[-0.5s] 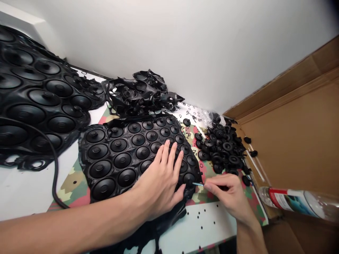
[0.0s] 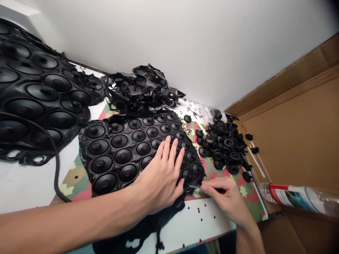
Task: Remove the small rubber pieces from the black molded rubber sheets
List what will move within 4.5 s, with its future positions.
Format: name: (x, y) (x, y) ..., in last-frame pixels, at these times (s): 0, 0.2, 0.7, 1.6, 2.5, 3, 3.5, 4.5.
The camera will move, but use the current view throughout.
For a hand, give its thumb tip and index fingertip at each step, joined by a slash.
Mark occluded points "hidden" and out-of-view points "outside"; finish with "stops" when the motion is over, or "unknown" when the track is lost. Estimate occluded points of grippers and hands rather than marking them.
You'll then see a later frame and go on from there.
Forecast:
metal tweezers: (203, 187) (204, 189) (203, 189) (217, 155) (199, 125) (199, 124) (209, 169) (189, 190)
black molded rubber sheet: (141, 169) (141, 169) (141, 169) (141, 169) (141, 169) (141, 169) (153, 178) (151, 173)
left hand: (186, 181)/(184, 149) (186, 180)/(184, 148) (185, 181)/(184, 149) (186, 180)/(184, 149) (186, 180)/(183, 150) (179, 178)/(182, 150) (158, 202)/(174, 193) (175, 218)/(184, 195)
right hand: (201, 184)/(210, 204) (201, 186)/(210, 206) (199, 188)/(198, 192) (212, 155)/(209, 157) (195, 125)/(196, 124) (204, 123)/(199, 130) (212, 178)/(199, 178) (194, 195)/(184, 196)

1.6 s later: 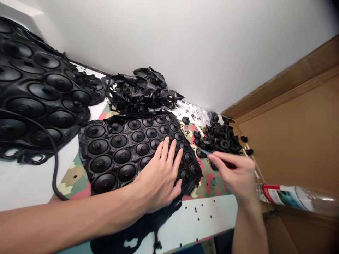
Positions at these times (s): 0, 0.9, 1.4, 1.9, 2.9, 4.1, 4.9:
metal tweezers: (214, 157) (197, 127) (197, 126) (206, 169) (187, 190) (190, 177) (181, 173)
black molded rubber sheet: (140, 169) (140, 169) (140, 169) (152, 177) (150, 171) (145, 167) (145, 167)
left hand: (184, 181)/(183, 150) (184, 181)/(182, 151) (178, 179)/(181, 151) (158, 201)/(173, 192) (173, 218)/(182, 195) (171, 221)/(182, 199) (169, 223)/(178, 203)
right hand: (210, 156)/(207, 158) (193, 127)/(194, 126) (202, 126)/(198, 132) (210, 178)/(197, 179) (192, 195)/(182, 196) (191, 179)/(187, 187) (182, 173)/(179, 182)

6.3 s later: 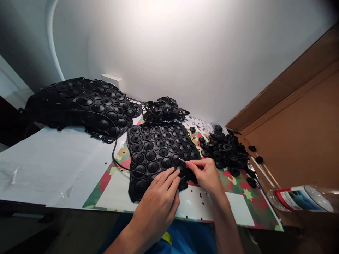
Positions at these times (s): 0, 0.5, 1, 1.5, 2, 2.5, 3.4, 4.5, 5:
metal tweezers: (187, 163) (193, 151) (187, 150) (182, 150) (182, 150) (183, 150) (192, 143) (179, 141) (177, 143)
right hand: (186, 162)/(184, 169) (192, 150)/(192, 159) unknown

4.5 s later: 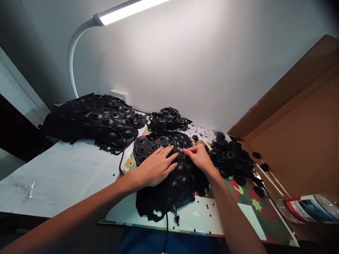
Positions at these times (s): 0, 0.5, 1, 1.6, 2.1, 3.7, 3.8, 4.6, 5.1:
metal tweezers: (183, 150) (181, 152) (182, 149) (177, 146) (178, 144) hidden (176, 138) (170, 137) (167, 137)
right hand: (181, 149)/(183, 158) (181, 151)/(183, 158) (181, 147)/(183, 157) (176, 145)/(178, 151) (178, 143)/(179, 151) unknown

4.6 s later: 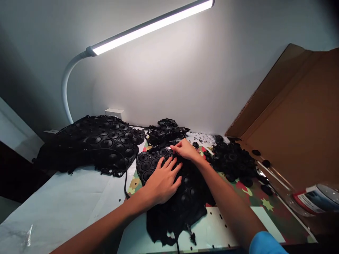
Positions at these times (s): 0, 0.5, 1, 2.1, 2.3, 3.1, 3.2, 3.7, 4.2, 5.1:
metal tweezers: (171, 147) (169, 148) (176, 154) (179, 152) (179, 161) (186, 145) (180, 152) (177, 161) (185, 152) (187, 180)
left hand: (181, 175)/(182, 163) (181, 176)/(182, 164) (181, 176)/(182, 164) (181, 178)/(182, 165) (184, 181)/(183, 167) (186, 188)/(183, 166) (186, 187)/(183, 166) (186, 188)/(183, 169) (184, 194)/(183, 168) (182, 190)/(183, 168)
right hand: (169, 147)/(173, 154) (165, 149)/(171, 153) (173, 153)/(179, 158) (177, 152)/(185, 160) (176, 162)/(184, 168) (182, 145)/(187, 156) (179, 151)/(186, 159) (174, 162)/(182, 168) (181, 152)/(186, 162) (186, 179)/(197, 193)

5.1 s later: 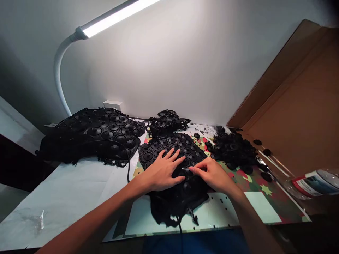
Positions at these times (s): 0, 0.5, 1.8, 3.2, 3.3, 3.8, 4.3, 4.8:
metal tweezers: (190, 169) (192, 174) (185, 162) (199, 186) (201, 186) (217, 200) (195, 193) (187, 195)
left hand: (185, 179)/(185, 158) (185, 179)/(183, 156) (186, 179)/(183, 154) (189, 180)/(184, 154) (189, 180)/(184, 154) (189, 181)/(185, 154) (173, 178)/(176, 168) (172, 217)/(181, 198)
right hand: (189, 168)/(199, 181) (190, 172)/(202, 185) (185, 160)/(194, 170) (199, 184)/(205, 199) (199, 184)/(206, 200) (215, 193)/(218, 208) (195, 192)/(200, 207) (187, 195)/(196, 215)

